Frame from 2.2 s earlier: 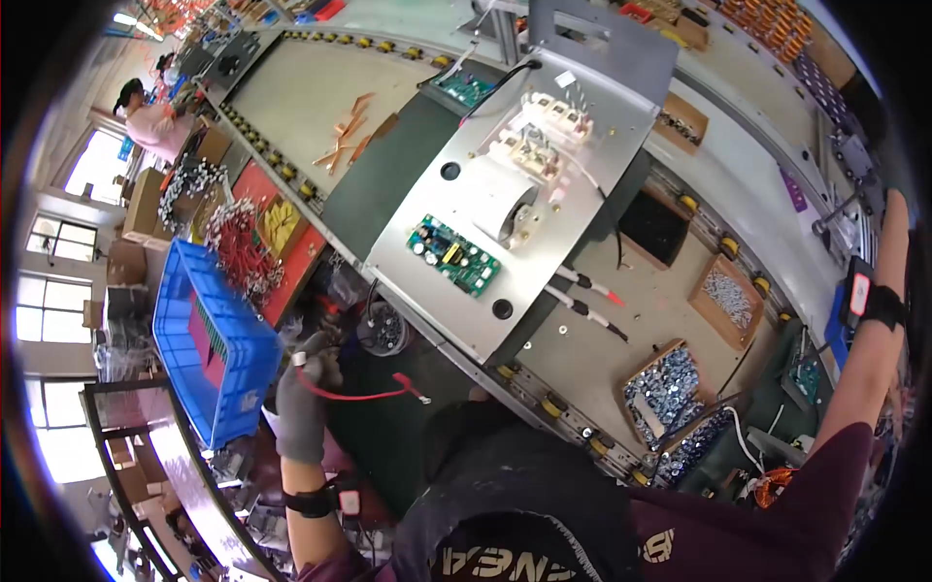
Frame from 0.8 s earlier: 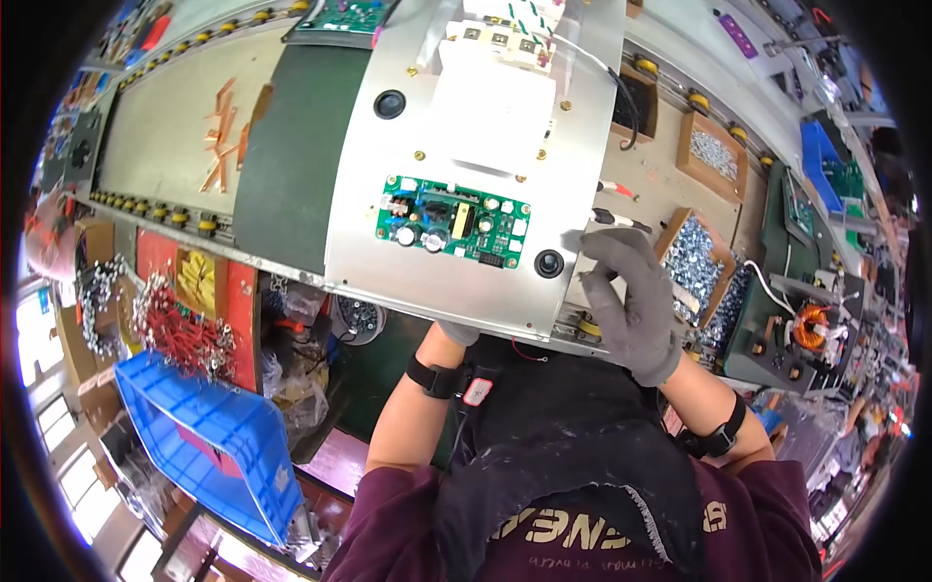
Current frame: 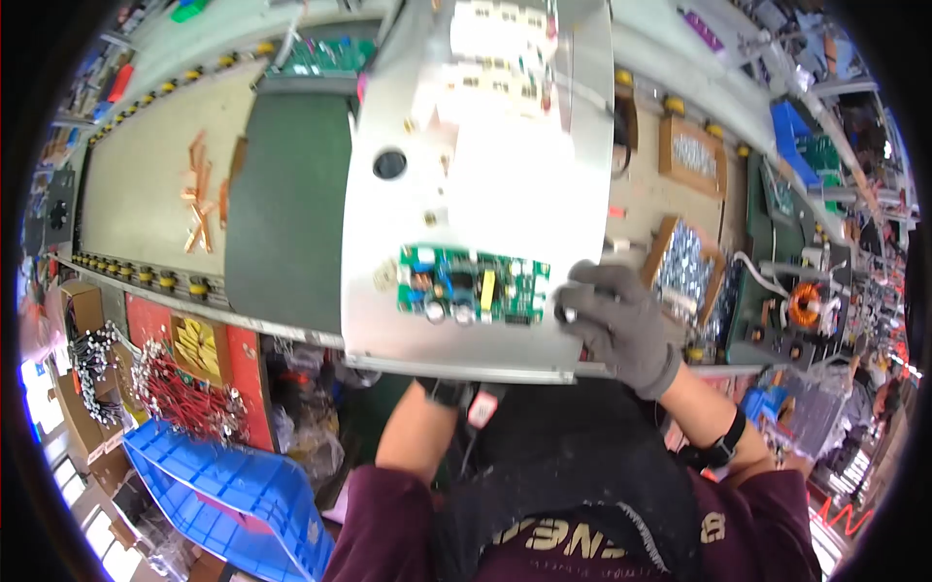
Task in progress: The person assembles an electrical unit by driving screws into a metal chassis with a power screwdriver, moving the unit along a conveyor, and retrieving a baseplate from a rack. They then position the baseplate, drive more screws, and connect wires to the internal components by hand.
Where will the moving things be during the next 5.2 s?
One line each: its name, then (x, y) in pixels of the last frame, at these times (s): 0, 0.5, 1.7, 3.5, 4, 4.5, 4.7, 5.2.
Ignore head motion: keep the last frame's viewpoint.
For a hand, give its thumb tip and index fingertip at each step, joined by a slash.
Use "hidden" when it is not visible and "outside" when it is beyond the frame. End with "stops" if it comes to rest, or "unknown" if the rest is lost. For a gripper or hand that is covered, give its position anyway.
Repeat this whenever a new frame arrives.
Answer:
metal chassis with circuit board and coil: (481, 196) (492, 127) (405, 149) (670, 186) stops
red power screwdriver: hidden hidden hidden hidden (790, 474) (847, 431) (840, 472) (868, 467)
brass screw: hidden hidden hidden hidden hidden (300, 273) (473, 317) (703, 345)
green conveyor pallet: (291, 211) (291, 211) (454, 325) (618, 328) stops
left hand: (485, 290)/(509, 258) (519, 341)/(508, 294) (213, 151)/(217, 162) (286, 270)/(279, 260) (324, 268)/(323, 259) (283, 259)/(293, 241) (428, 280)/(463, 269) (720, 302)/(694, 340)
right hand: (569, 329)/(566, 301) (584, 327)/(581, 312) (667, 173)/(671, 176) (713, 416)/(709, 412) (791, 444)/(795, 450) unknown

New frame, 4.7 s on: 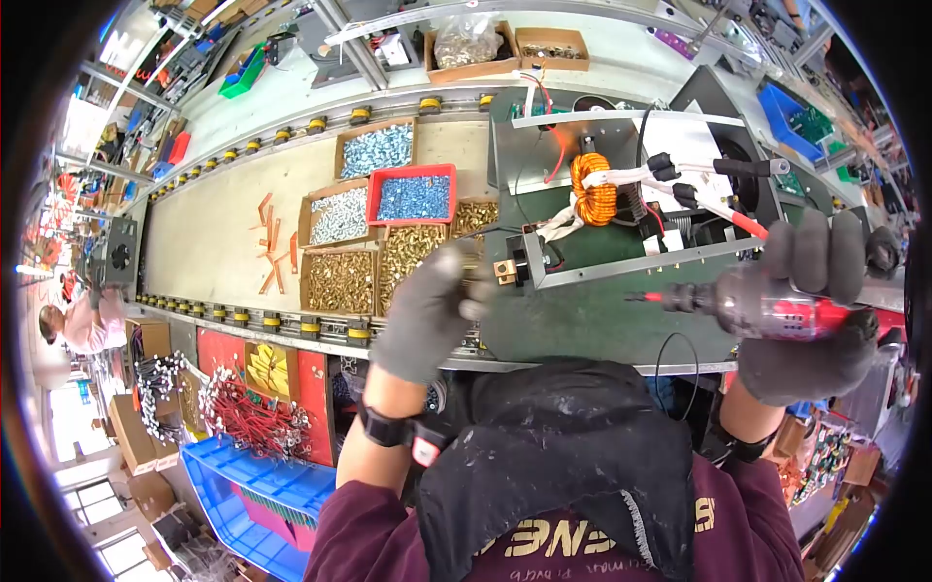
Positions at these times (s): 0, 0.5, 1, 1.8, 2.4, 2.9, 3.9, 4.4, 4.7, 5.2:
red power screwdriver: (772, 306) (820, 299) (825, 259) (824, 274) (819, 246) (815, 257) (813, 280) (842, 268) (844, 252) (801, 165)
brass screw: (473, 276) (642, 272) (684, 254) (667, 275) (667, 270) (682, 260) (716, 235) (761, 233) (772, 224) (754, 149)
left hand: (441, 250)/(466, 249) (634, 231)/(641, 275) (671, 226)/(673, 264) (669, 286)/(676, 243) (668, 286)/(679, 239) (679, 298)/(705, 247) (601, 198)/(616, 173) (592, 214)/(585, 207) (638, 209)/(631, 221) (642, 194)/(644, 187)
right hand: (868, 360)/(865, 270) (845, 355)/(879, 273) (863, 307)/(834, 252) (852, 304)/(855, 241) (824, 287)/(844, 213) (840, 307)/(855, 237) (832, 305)/(841, 261) (877, 296)/(860, 266) (882, 262)/(862, 240) (809, 160)/(805, 142)

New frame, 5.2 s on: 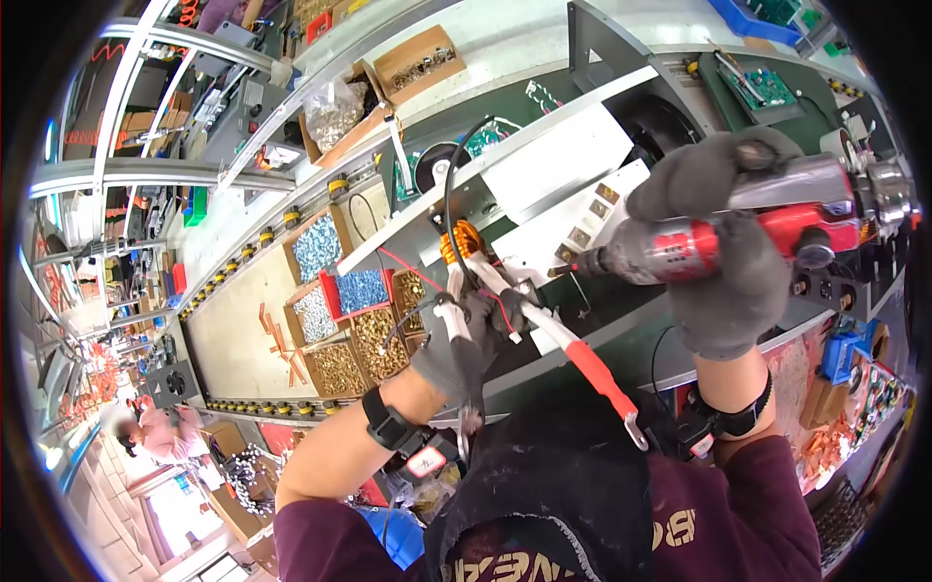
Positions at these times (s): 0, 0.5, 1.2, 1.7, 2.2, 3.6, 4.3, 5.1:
metal chassis with circuit board and coil: (546, 226) (546, 226) (546, 226) (486, 290) (508, 245) (495, 210) stops
red power screwdriver: (714, 236) (615, 185) (518, 244) (765, 412) (724, 520) (685, 429) (515, 469) (433, 510)
brass screw: (555, 272) (494, 242) hidden hidden hidden hidden hidden hidden
gray conveyor pallet: hidden hidden hidden (207, 393) (207, 393) (340, 324) (285, 352) (278, 317)
dark gray baseplate with fan: (172, 383) (172, 383) (172, 383) (172, 383) (172, 383) (318, 324) (270, 343) (280, 344)
left hand: (497, 287)/(500, 272) (499, 302)/(504, 281) (491, 320)/(493, 300) (447, 388)/(441, 367) (384, 317)/(379, 298) (401, 384)/(397, 379) (351, 383)/(344, 376) (341, 357)/(340, 352)
right hand: (735, 224)/(736, 146) (539, 220)/(550, 142) (460, 275)/(455, 251) (835, 488)/(886, 358) (723, 528)/(786, 473) (700, 424)/(722, 376) (504, 474)/(528, 426) (420, 500)/(432, 477)

